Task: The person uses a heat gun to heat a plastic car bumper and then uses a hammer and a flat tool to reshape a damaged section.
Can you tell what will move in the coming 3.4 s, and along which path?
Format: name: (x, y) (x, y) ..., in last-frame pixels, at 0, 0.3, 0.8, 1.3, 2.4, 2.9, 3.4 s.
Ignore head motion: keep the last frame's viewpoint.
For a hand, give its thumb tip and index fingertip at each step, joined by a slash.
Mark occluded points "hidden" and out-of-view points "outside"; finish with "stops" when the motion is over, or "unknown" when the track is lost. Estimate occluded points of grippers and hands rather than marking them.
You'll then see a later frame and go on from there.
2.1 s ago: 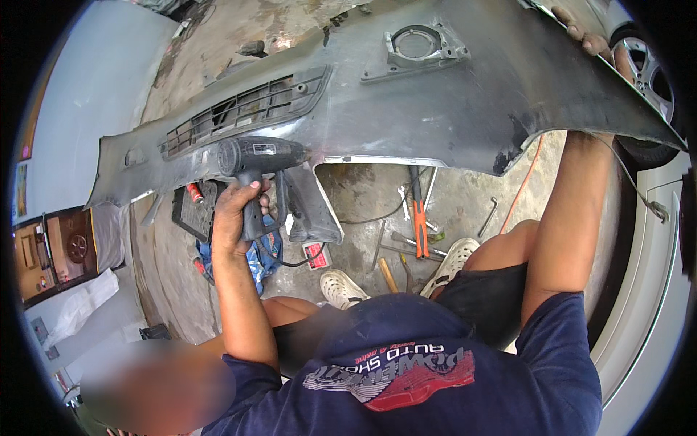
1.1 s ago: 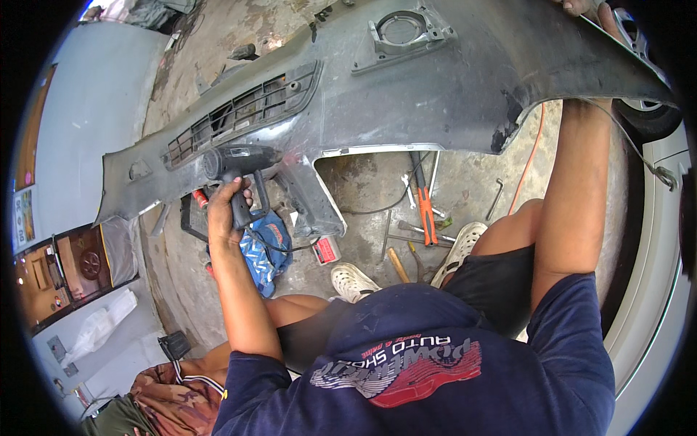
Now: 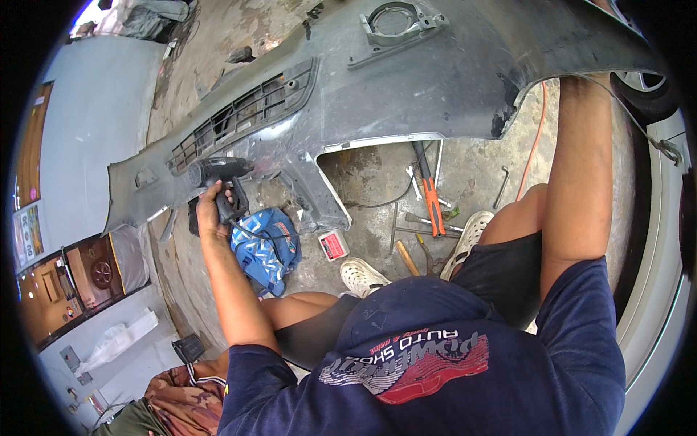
black heat gun: (219, 175) (216, 173) (232, 168) (255, 157) (276, 144) (250, 155) (239, 165)
left hand: (218, 182)/(222, 182) (214, 181)/(219, 182) (231, 178)/(235, 179) (253, 174)/(256, 172) (278, 169)/(280, 160) (253, 172)/(253, 169) (240, 179)/(242, 178)

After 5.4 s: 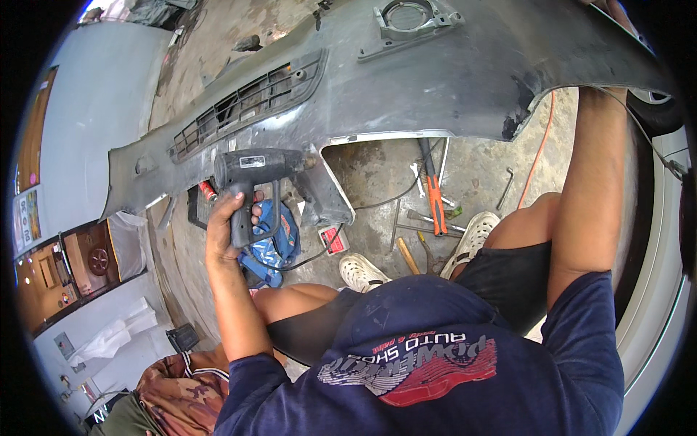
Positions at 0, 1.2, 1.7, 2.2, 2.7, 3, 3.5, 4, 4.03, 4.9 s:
black heat gun: (254, 173) (252, 190) (253, 189) (253, 184) (251, 181) (250, 180) (245, 176) (247, 176) (247, 176) (254, 171)
gray plastic car bumper: (355, 93) (314, 113) (314, 113) (314, 113) (315, 111) (316, 110) stops
left hand: (241, 192)/(251, 188) (235, 204)/(252, 202) (237, 203)/(253, 203) (238, 199)/(253, 196) (238, 195)/(252, 193) (237, 193)/(251, 191) (234, 190)/(249, 187) (235, 190)/(249, 187) (236, 191)/(249, 188) (244, 187)/(258, 185)

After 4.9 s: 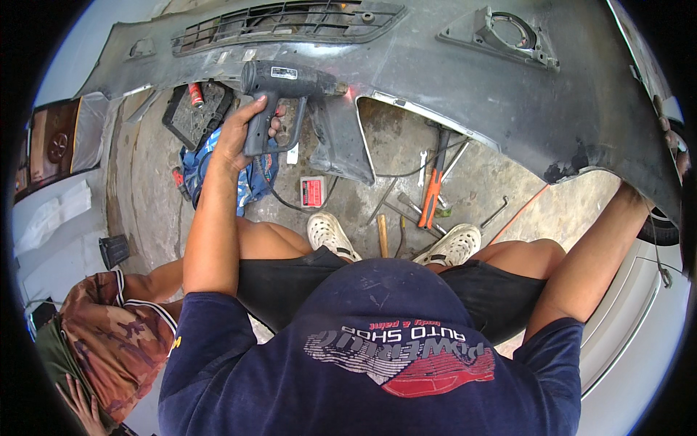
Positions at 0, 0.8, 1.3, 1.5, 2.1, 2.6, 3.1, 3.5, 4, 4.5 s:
black heat gun: (281, 86) (276, 77) (267, 75) (265, 74) (260, 74) (283, 76) (301, 78) (308, 78) (302, 77) (289, 75)
left hand: (263, 98)/(276, 103) (268, 88)/(278, 94) (265, 87)/(272, 90) (263, 87)/(269, 89) (265, 87)/(266, 90) (274, 89)/(283, 97) (283, 88)/(299, 100) (289, 93)/(302, 103) (286, 91)/(299, 101) (275, 88)/(289, 98)

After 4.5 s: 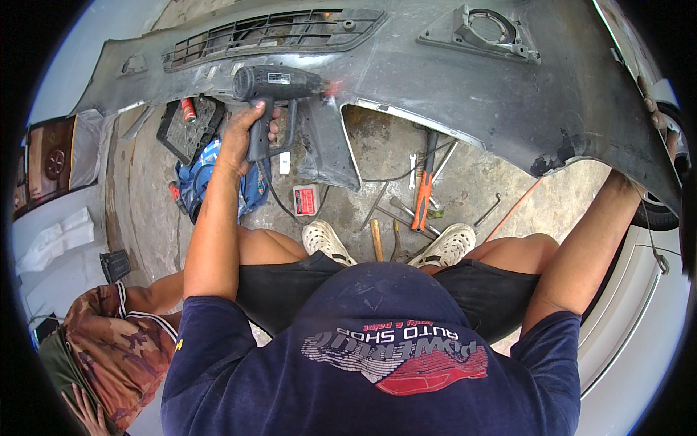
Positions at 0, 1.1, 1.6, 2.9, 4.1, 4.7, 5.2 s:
black heat gun: (273, 88) (257, 89) (205, 152) (331, 208) (300, 197) stops
orange-handled hammer: (426, 177) (426, 177) (426, 177) (423, 174) (252, 96) (259, 61) (273, 60)
left hand: (261, 101)/(275, 110) (250, 101)/(258, 107) (199, 185)/(200, 159) (308, 205)/(322, 187) (301, 116)/(337, 104) (308, 114)/(343, 108) (317, 115)/(348, 116)
right hand: (668, 139)/(654, 117) (669, 138)/(655, 116) (664, 121)/(644, 83) (427, 194)/(449, 181) (398, 100)/(368, 65) (282, 23)/outside (301, 23)/(311, 4)

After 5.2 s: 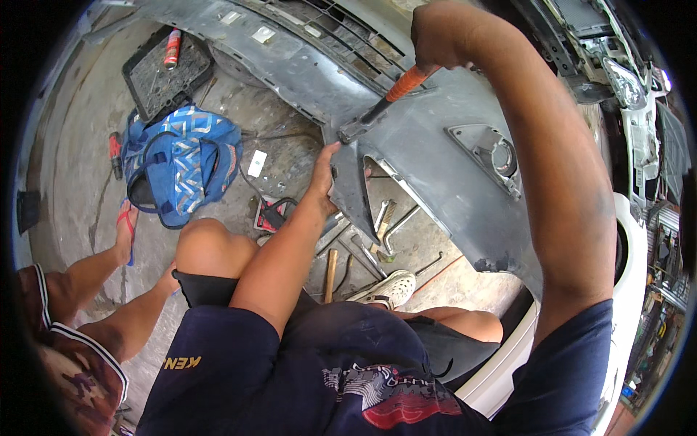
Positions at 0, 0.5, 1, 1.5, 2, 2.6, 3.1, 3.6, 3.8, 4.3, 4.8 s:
orange-handled hammer: (390, 98) (395, 100) (388, 94) (377, 94) (395, 101) (365, 114) (375, 107) (389, 114) (391, 113) (374, 128) (415, 128)
right hand: (424, 73)/(440, 61) (421, 89)/(461, 71) (416, 88)/(440, 60) (407, 87)/(432, 53) (446, 85)/(470, 72) (391, 65)/(395, 67) (406, 66)/(409, 66) (423, 81)/(423, 85) (429, 82)/(428, 85) (397, 85)/(397, 82) (451, 112)/(467, 98)

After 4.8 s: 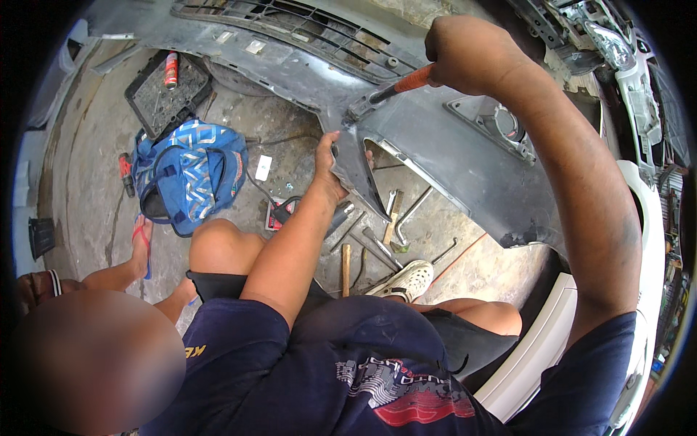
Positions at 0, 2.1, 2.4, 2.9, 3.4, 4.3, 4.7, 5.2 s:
orange-handled hammer: (395, 88) (363, 88) (365, 84) (363, 80) (369, 77) stops
left hand: (335, 131)/(361, 141) (336, 124)/(360, 134) (318, 127)/(359, 134) (312, 131)/(360, 139) stops
right hand: (433, 76)/(446, 62) (383, 48)/(383, 47) (386, 51)/(381, 48) (386, 45)/(385, 46) (393, 49)/(391, 49) (393, 48)/(388, 46) (395, 52)/(390, 48) (407, 66)/(400, 59)

